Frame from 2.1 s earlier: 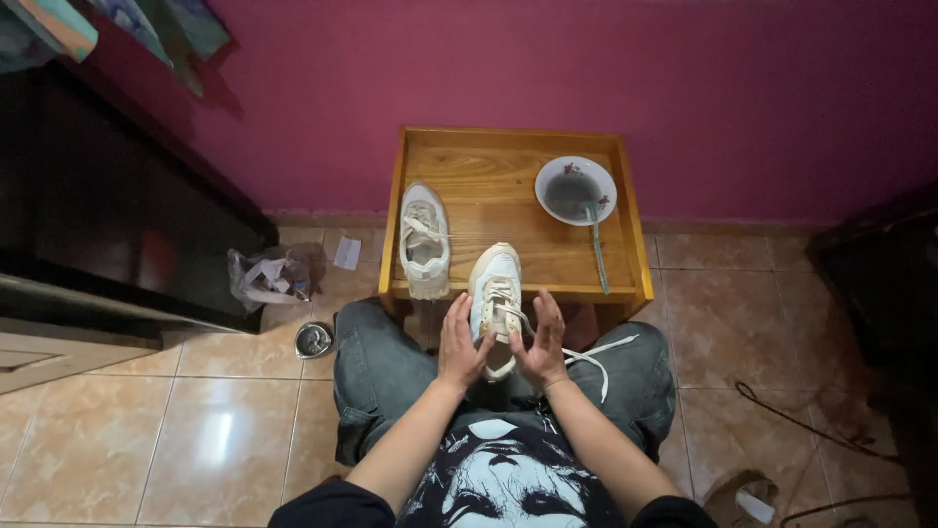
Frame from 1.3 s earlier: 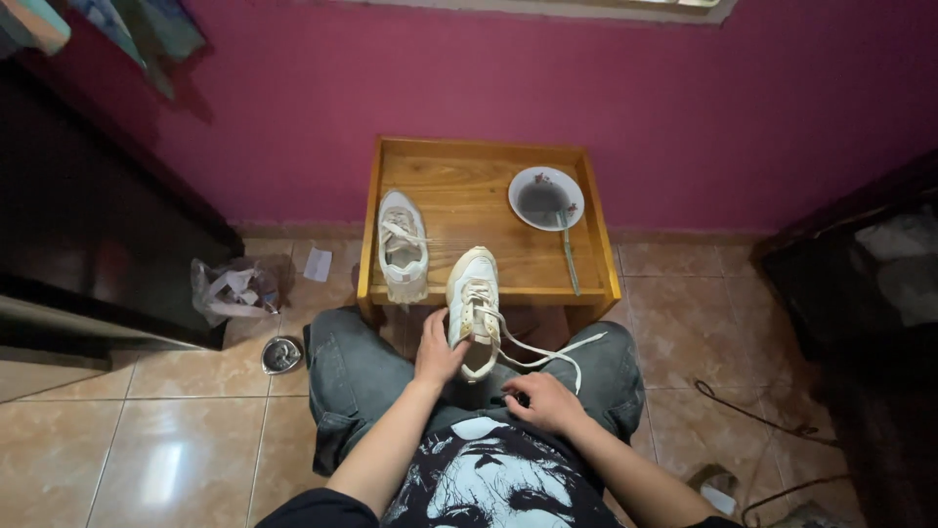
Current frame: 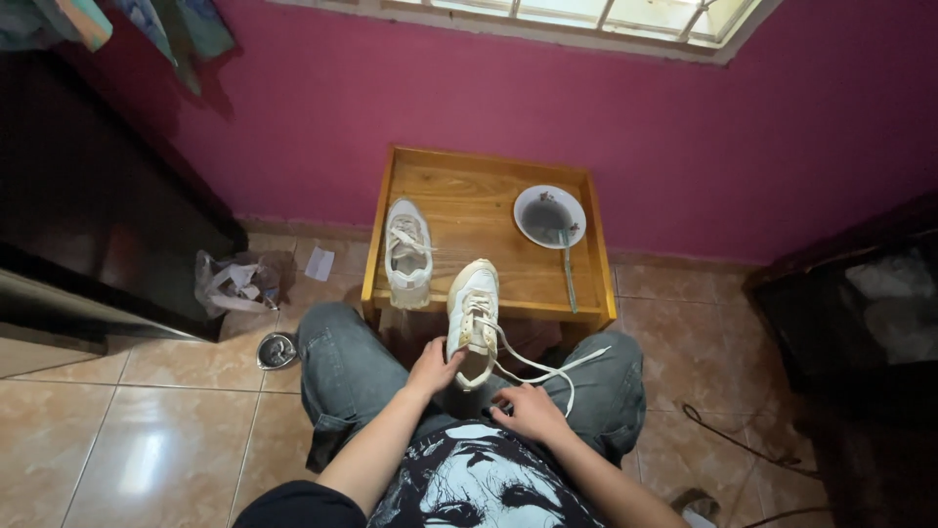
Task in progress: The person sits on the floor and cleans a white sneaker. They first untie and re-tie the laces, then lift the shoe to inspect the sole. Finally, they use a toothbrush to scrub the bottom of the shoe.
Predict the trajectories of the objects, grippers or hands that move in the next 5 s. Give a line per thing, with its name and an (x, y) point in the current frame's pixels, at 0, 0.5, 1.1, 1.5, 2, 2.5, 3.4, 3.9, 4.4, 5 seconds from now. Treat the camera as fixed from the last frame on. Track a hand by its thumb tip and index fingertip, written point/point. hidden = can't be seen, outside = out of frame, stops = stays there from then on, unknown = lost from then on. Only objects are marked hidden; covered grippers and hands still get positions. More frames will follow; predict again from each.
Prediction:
white shoelace: (501, 343) (506, 340) (507, 333) (504, 331) (495, 324) (515, 326) (493, 310) stops
left hand: (466, 349)/(448, 339) (465, 355)/(448, 338) (469, 349)/(447, 322) (472, 354)/(456, 322) (476, 348)/(474, 332) (474, 336)/(478, 332) (480, 337)/(480, 327) (479, 334)/(479, 326) stops
right hand: (490, 411)/(492, 401) (496, 387)/(493, 377) (507, 370)/(502, 360) (507, 349)/(505, 329) (505, 341)/(506, 335) (607, 378)/(608, 374) (488, 323)/(501, 321) (500, 323)/(506, 317) (502, 324)/(505, 317) (496, 316)/(499, 311)

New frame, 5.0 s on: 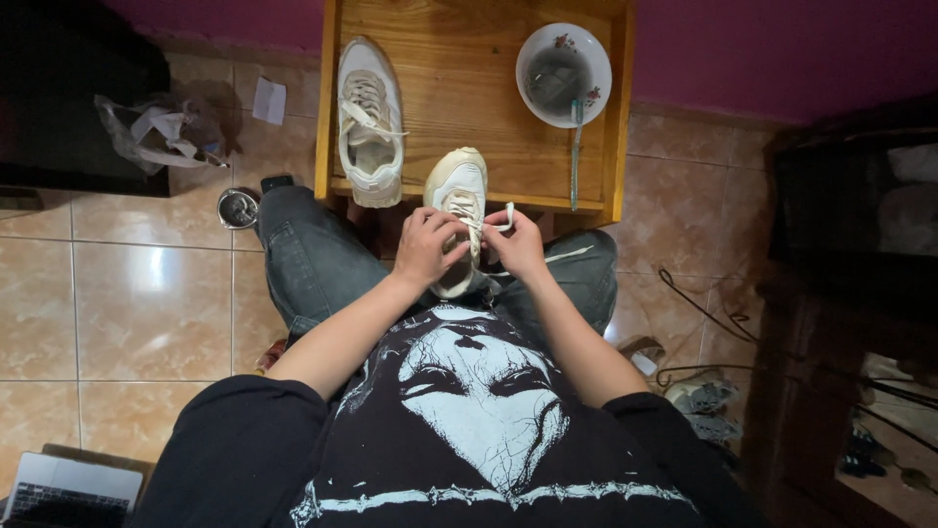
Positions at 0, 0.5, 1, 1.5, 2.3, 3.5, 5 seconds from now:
white sneaker: (457, 217) (451, 220) (460, 228) (478, 238) (461, 231) (449, 249) (462, 275)
white shoelace: (478, 224) (474, 231) (470, 230) (459, 240) (423, 245) (449, 220) (466, 246)
left hand: (469, 243)/(465, 232) (465, 239)/(464, 234) (456, 242)/(451, 240) (434, 262)/(428, 265) (339, 305)/(333, 304) (440, 282)/(426, 252) (526, 328)/(522, 331)
right hand: (483, 227)/(486, 220) (479, 235)/(483, 223) (455, 255)/(475, 215) (460, 255)/(478, 234) (461, 244)/(467, 225) (467, 258)/(478, 222) (389, 330)/(365, 313)

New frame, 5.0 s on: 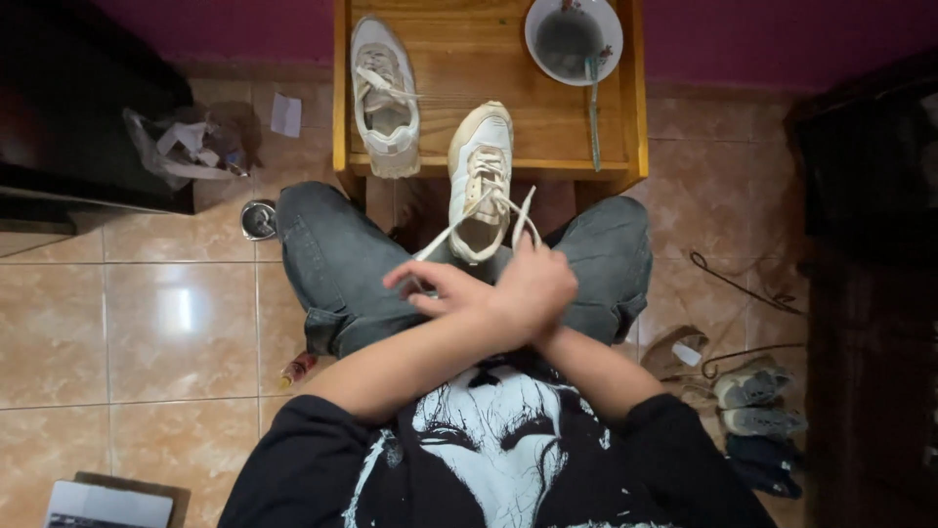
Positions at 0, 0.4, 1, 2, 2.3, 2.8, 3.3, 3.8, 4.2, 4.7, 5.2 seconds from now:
white sneaker: (481, 180) (481, 180) (491, 198) (486, 173) (488, 174) (485, 176) (493, 176) stops
white shoelace: (488, 197) (501, 172) (488, 202) (477, 164) (479, 165) (480, 170) (493, 179) (502, 233) (538, 238) (497, 202) (532, 210)
left hand: (559, 276)/(555, 280) (510, 246)/(462, 193) (468, 215)/(463, 208) (470, 184)/(465, 176) (470, 188)/(467, 180) (480, 202)/(468, 188) (499, 205)/(481, 186) (478, 196)/(467, 180) (484, 199)/(471, 183) (472, 213)/(460, 188) (482, 233)/(476, 214)
right hand: (414, 296)/(389, 279) (474, 217)/(464, 169) (475, 152)/(449, 138) (477, 220)/(482, 195) (483, 213)/(474, 193) (479, 202)/(472, 195) (495, 221)/(485, 220) (555, 320)/(557, 326) (661, 334)/(649, 341) (509, 216)/(513, 207) (576, 224)/(577, 210)

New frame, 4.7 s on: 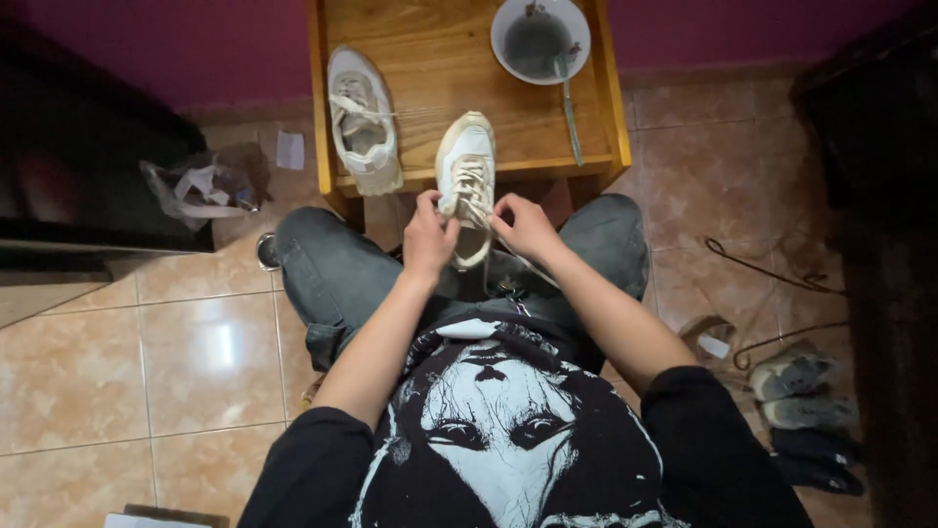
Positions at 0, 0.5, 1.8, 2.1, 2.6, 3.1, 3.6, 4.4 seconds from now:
white shoelace: (478, 207) (495, 207) (473, 196) (559, 209) (473, 195) (470, 199) (493, 207) (479, 203)
left hand: (453, 219)/(439, 197) (464, 238)/(455, 220) (461, 145)/(465, 140) (536, 211)/(568, 164) (457, 240)/(438, 214) (453, 218)/(441, 210) (431, 204)/(416, 188) (476, 220)/(472, 213)
right hand: (491, 219)/(494, 210) (538, 216)/(538, 202) (531, 298)/(528, 296) (415, 313)/(414, 310) (497, 228)/(499, 223) (503, 234)/(505, 232) (614, 245)/(615, 262) (490, 214)/(494, 203)

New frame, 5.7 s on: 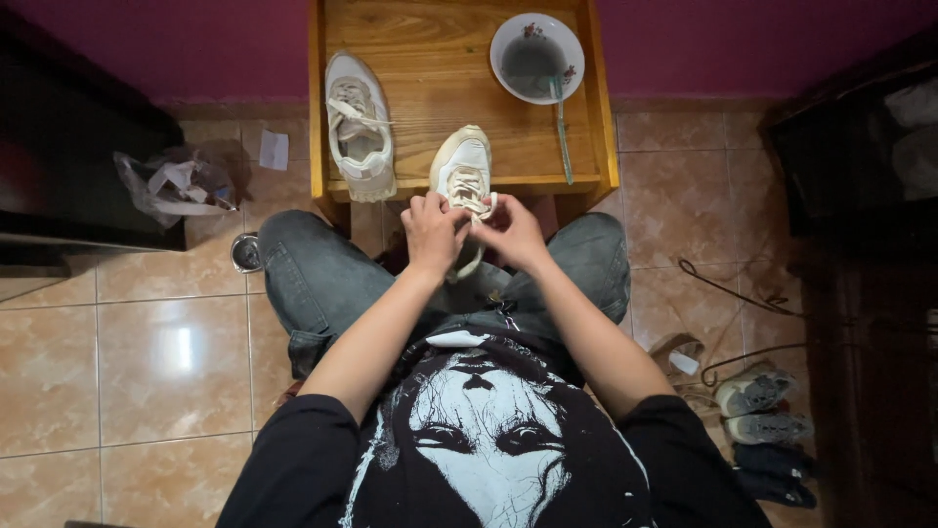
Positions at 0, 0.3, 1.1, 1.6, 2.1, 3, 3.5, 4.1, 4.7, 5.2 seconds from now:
white shoelace: (476, 205) (470, 206) (442, 248) (465, 205) (465, 205) (426, 228) (431, 234) (464, 196) (458, 202) (460, 202)
left hand: (468, 226)/(465, 221) (465, 226)/(459, 224) (340, 345)/(333, 338) (454, 234)/(438, 191) (450, 232)/(436, 199) (305, 267)/(291, 275) (299, 284)/(297, 293) (440, 194)/(436, 181) (446, 206)/(443, 195) (449, 207)/(447, 195)
right hand: (473, 231)/(485, 203) (472, 235)/(482, 207) (470, 231)/(488, 207) (472, 232)/(491, 206) (482, 228)/(487, 203) (478, 229)/(488, 200) (478, 231)/(488, 200) (479, 237)/(493, 205) (467, 231)/(469, 220) (462, 230)/(467, 219)

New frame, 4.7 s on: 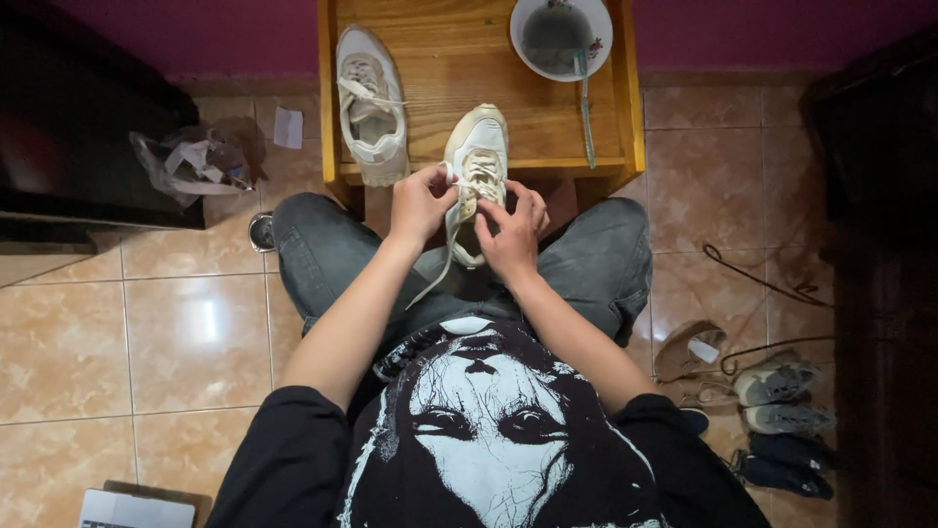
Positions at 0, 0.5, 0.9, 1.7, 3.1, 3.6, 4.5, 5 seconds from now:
white shoelace: (471, 188) (472, 187) (471, 189) (473, 191) (467, 186) (490, 234) (480, 189) (480, 189)
left hand: (457, 192)/(455, 180) (461, 192)/(459, 181) (460, 193)/(459, 181) (466, 199)/(463, 189) (468, 218)/(463, 199) (468, 211)/(463, 193) (472, 216)/(446, 168) (457, 222)/(447, 173)
right hand: (479, 218)/(481, 207) (474, 217)/(480, 205) (473, 217)/(479, 206) (471, 215)/(478, 206) (475, 226)/(481, 220) (560, 312)/(560, 311) (486, 235)/(502, 179) (495, 230)/(501, 182)

